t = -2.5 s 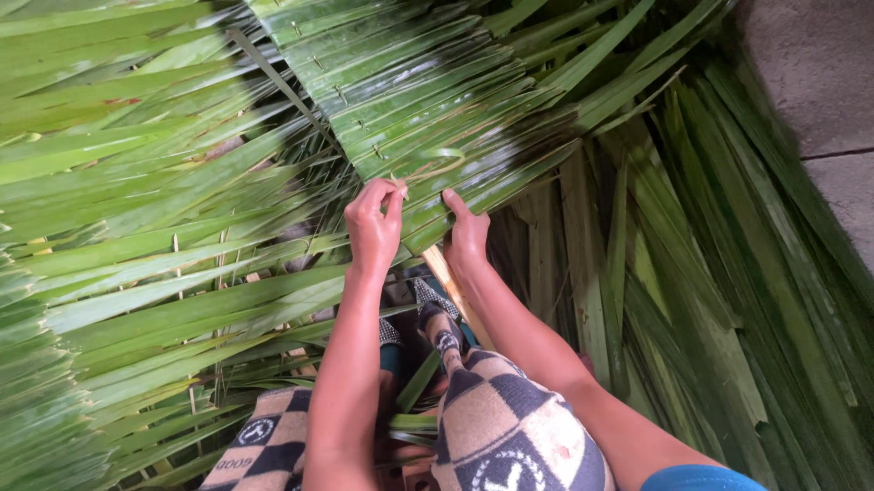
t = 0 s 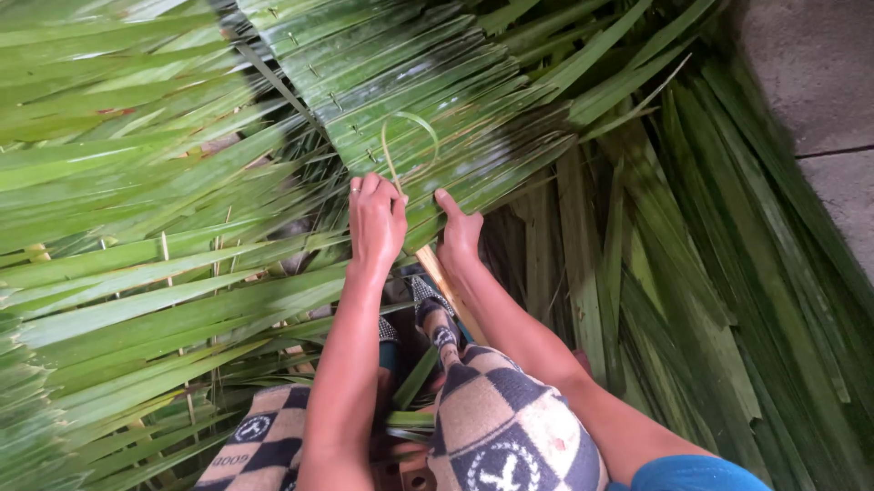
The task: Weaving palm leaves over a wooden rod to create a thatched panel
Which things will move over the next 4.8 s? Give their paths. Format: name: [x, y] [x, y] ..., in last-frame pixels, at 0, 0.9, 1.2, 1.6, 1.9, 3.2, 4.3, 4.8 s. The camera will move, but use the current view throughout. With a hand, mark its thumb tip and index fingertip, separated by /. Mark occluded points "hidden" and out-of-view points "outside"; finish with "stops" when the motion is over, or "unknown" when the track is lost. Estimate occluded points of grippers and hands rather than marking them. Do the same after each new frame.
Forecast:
thin green stitching strip: [400, 117] [396, 130] [401, 124] [409, 162] [409, 93] [381, 106] [403, 134] [403, 130]
left hand: [406, 202]/[398, 203] [405, 194]/[403, 193] [406, 196]/[405, 195] [403, 197]/[404, 205] [402, 179]/[397, 176] [404, 192]/[386, 197] [401, 226]/[404, 216] [403, 213]/[408, 208]

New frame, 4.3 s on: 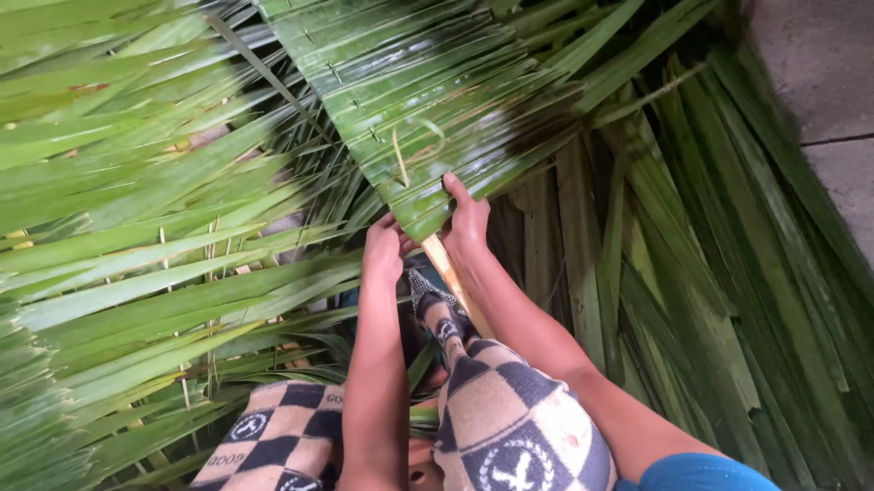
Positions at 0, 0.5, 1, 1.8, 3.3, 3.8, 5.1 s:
thin green stitching strip: [406, 128] [406, 124] [408, 123] [411, 122] [418, 130] [413, 133] [417, 193]
left hand: [404, 221]/[406, 211] [405, 208]/[410, 204] [405, 204]/[414, 203] [411, 201]/[422, 203] [411, 203]/[421, 200] [389, 221]/[387, 207] [426, 219]/[439, 220]

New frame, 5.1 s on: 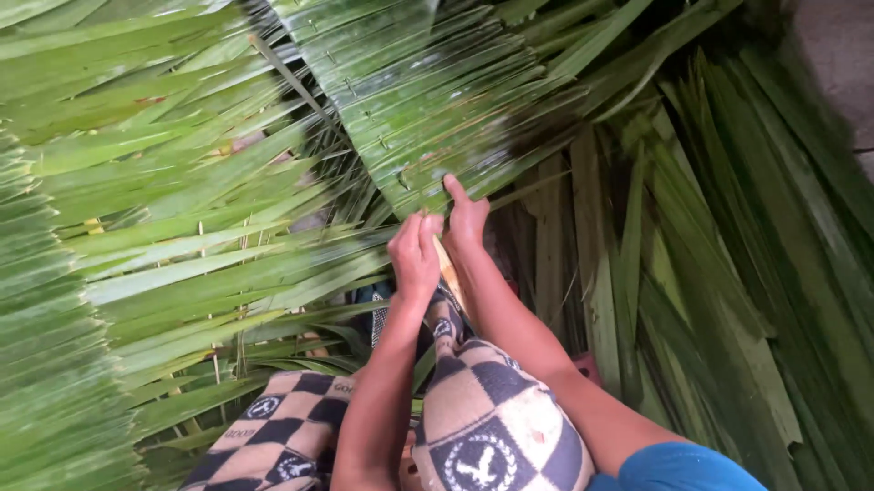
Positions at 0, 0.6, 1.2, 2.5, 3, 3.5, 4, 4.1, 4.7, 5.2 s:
thatched palm panel on wooden rod: [423, 93] [423, 88] [438, 74] [440, 80] [444, 74] [430, 84] [426, 86] [427, 88] [418, 91] [425, 87]
thin green stitching strip: [421, 191] [382, 140] [365, 158] [479, 122] [468, 103] [520, 87] [520, 87] [520, 87] [520, 87] [479, 117]
left hand: [424, 216]/[439, 218] [434, 244]/[451, 266] [413, 157]/[402, 160] [432, 198]/[416, 205] [441, 193]/[436, 189] [403, 159]/[397, 158] [386, 143]/[393, 150] [394, 145]/[396, 151] [384, 184]/[391, 188] [440, 230]/[440, 222]
right hand: [448, 172]/[461, 177] [449, 175]/[462, 177] [445, 227]/[455, 189] [456, 219]/[446, 235] [457, 220]/[446, 245] [486, 158]/[480, 129] [459, 164]/[457, 140] [461, 152]/[460, 123] [472, 199]/[459, 178] [442, 250]/[436, 249]

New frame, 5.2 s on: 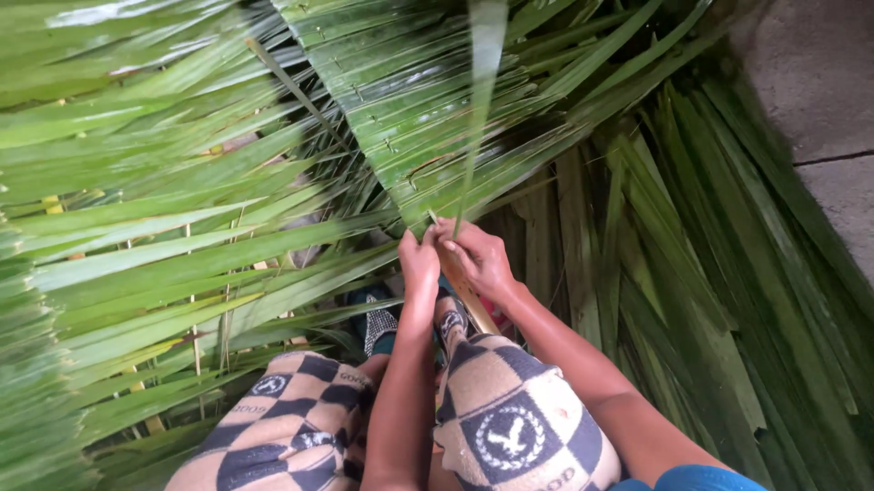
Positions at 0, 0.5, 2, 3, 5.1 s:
thatched palm panel on wooden rod: [421, 95] [424, 97] [424, 79] [440, 69] [440, 69]
thin green stitching strip: [478, 116] [467, 116] [411, 142] [457, 126] [457, 126]
left hand: [432, 231]/[433, 223] [433, 229]/[432, 223] [436, 209]/[423, 209] [304, 274]/[274, 234] [209, 292]/[198, 266]
right hand: [443, 239]/[436, 240] [449, 238]/[443, 244] [455, 227]/[445, 247] [641, 374]/[667, 356] outside

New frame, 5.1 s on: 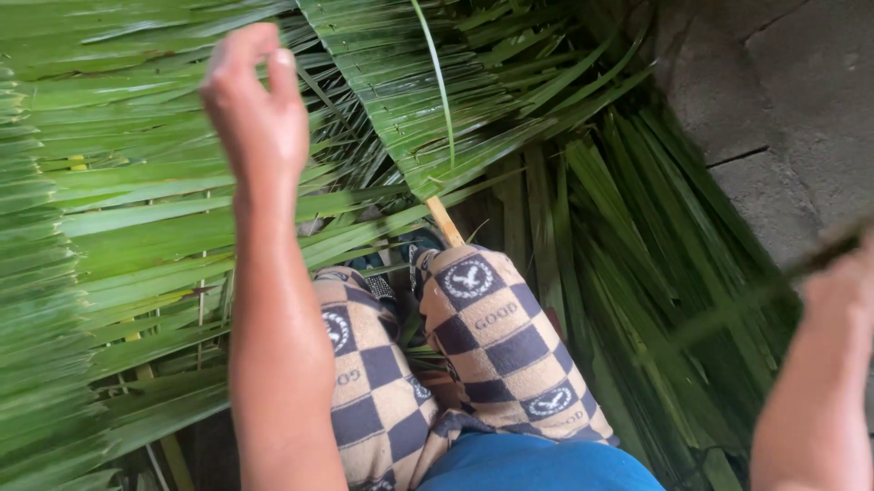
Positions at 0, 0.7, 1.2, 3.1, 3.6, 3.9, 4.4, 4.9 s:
long green palm leaf: [799, 270] [249, 102] [259, 134] hidden hidden [390, 128] [346, 132] [367, 191]
long green palm leaf: hidden hidden hidden hidden [764, 283] [691, 251] [403, 123] [404, 156]
left hand: [284, 60]/[283, 39] [180, 79]/[172, 70] [129, 88]/[89, 70] unknown
right hand: [852, 210]/[854, 225] [541, 308]/[557, 300] [556, 312]/[557, 314] [596, 339]/[614, 325] [771, 310]/[767, 310] unknown

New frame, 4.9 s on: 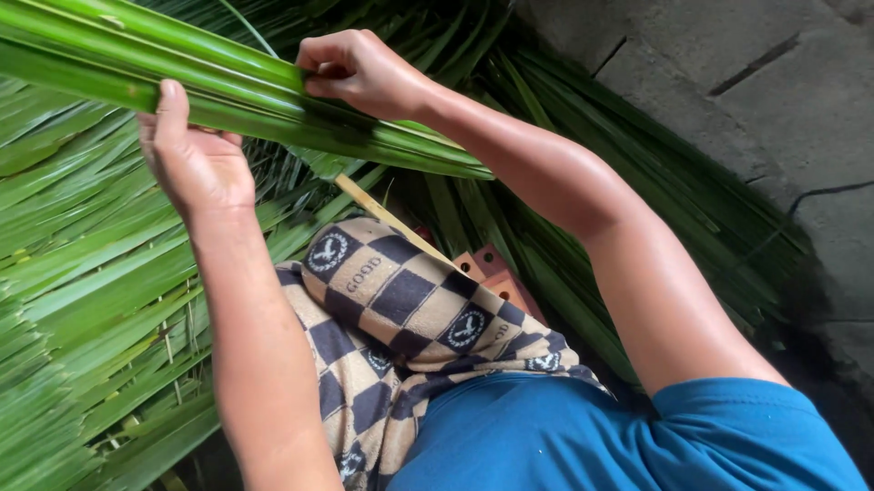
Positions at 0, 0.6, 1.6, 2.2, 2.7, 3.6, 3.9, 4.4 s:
long green palm leaf: [205, 109] [191, 112] [371, 161] [360, 199] [363, 179] [353, 184] [352, 195] [350, 193]
long green palm leaf: [218, 71] [205, 81] [369, 153] [356, 192] [359, 171] [348, 176] [347, 188] [346, 185]
left hand: [172, 88]/[163, 80] [119, 92]/[114, 80] [321, 214]/[316, 206] [358, 204]/[352, 206] [347, 189]/[347, 194] [347, 179]/[341, 185] [343, 186]/[340, 198] [341, 181]/[338, 193]
right hand: [312, 92]/[304, 88] [316, 97]/[306, 98] [329, 163]/[337, 166] [389, 173]/[392, 172] [392, 153]/[395, 156] [384, 156]/[387, 162] stops

